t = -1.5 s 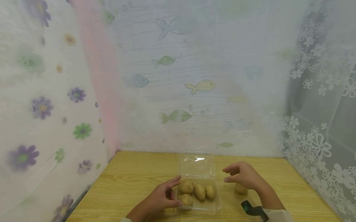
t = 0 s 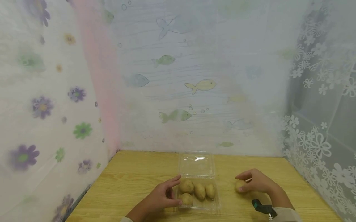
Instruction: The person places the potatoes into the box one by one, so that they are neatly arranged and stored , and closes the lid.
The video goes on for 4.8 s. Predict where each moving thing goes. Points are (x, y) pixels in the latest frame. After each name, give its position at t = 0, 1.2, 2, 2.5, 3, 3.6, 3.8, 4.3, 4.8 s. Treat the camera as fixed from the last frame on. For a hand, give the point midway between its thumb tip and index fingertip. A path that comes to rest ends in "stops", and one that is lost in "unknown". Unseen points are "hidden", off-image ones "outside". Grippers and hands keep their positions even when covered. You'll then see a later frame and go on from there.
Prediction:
small yellow potato: (241, 186) (241, 186) (238, 182) (235, 180) (230, 178) (224, 179) (222, 180) (216, 184) (212, 189)
right hand: (236, 183) (238, 185) (234, 181) (231, 179) (226, 178) (219, 179) (217, 179) (212, 184) (208, 189)

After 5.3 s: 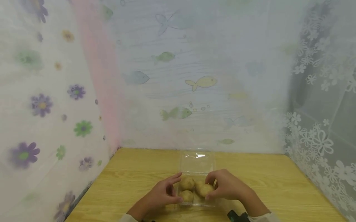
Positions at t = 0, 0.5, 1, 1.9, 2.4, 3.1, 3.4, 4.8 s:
small yellow potato: (207, 191) (203, 194) (201, 196) stops
left hand: (181, 188) (180, 187) (181, 187) (181, 187) (180, 187) (181, 187) (181, 187) (177, 169)
right hand: (203, 192) (199, 196) (200, 198) (199, 199) (199, 198) (200, 201) (200, 201) (211, 168)

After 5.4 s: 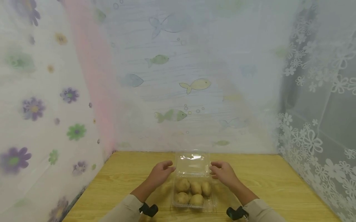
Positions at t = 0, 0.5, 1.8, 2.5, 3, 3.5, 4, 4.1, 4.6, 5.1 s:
left hand: (172, 164) (171, 163) (171, 162) (169, 171) (170, 178) (171, 183) (171, 194) (171, 197) (170, 205) (172, 203)
right hand: (209, 165) (209, 166) (211, 165) (215, 172) (214, 178) (215, 183) (215, 193) (214, 196) (215, 209) (214, 206)

